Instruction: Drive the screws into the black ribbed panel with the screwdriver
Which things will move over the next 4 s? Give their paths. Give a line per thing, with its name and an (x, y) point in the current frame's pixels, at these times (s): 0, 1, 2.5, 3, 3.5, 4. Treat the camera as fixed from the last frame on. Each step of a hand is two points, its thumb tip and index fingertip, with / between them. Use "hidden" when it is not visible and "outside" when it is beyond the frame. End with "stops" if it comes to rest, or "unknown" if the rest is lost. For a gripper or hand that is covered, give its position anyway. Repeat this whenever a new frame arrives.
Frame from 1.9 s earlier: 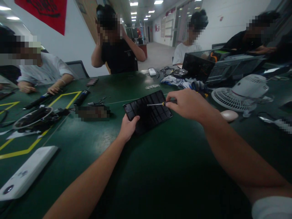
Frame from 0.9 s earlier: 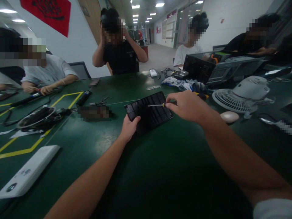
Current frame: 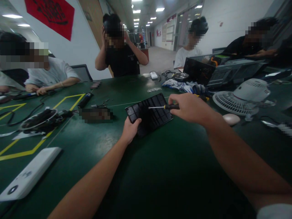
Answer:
right hand: (172, 109)/(170, 104) (168, 106)/(167, 104) (168, 105)/(168, 105) (172, 109)/(167, 104) (175, 103)/(171, 100) (172, 105)/(168, 102)

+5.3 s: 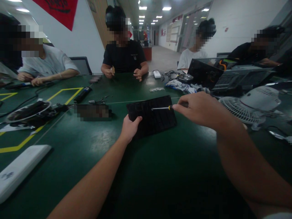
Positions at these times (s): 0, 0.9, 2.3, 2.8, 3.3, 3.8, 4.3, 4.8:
right hand: (174, 107)/(179, 109) (177, 108)/(177, 104) (178, 107)/(178, 103) (177, 107)/(178, 105) (174, 106)/(178, 107) (174, 106)/(176, 106) (174, 107)/(172, 106) (173, 107)/(170, 107)

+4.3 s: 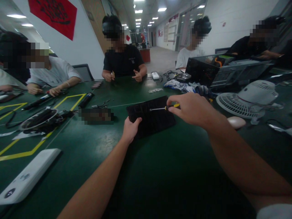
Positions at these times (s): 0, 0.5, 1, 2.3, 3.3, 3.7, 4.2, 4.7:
right hand: (171, 107)/(169, 106) (170, 107)/(167, 107) (168, 108)/(165, 108) (169, 106)/(166, 105) (171, 105)/(174, 109) (174, 102)/(174, 104) (173, 103)/(173, 105) (176, 106)/(173, 103)

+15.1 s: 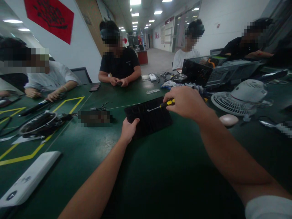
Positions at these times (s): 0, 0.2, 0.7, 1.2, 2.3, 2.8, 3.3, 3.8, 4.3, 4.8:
right hand: (169, 105)/(164, 103) (169, 105)/(165, 103) (169, 104)/(163, 103) (168, 105)/(165, 102) (170, 104)/(169, 101) (169, 104)/(166, 100) (167, 105)/(166, 102) (166, 105)/(167, 104) (166, 105)/(171, 107) (174, 109)/(172, 106)

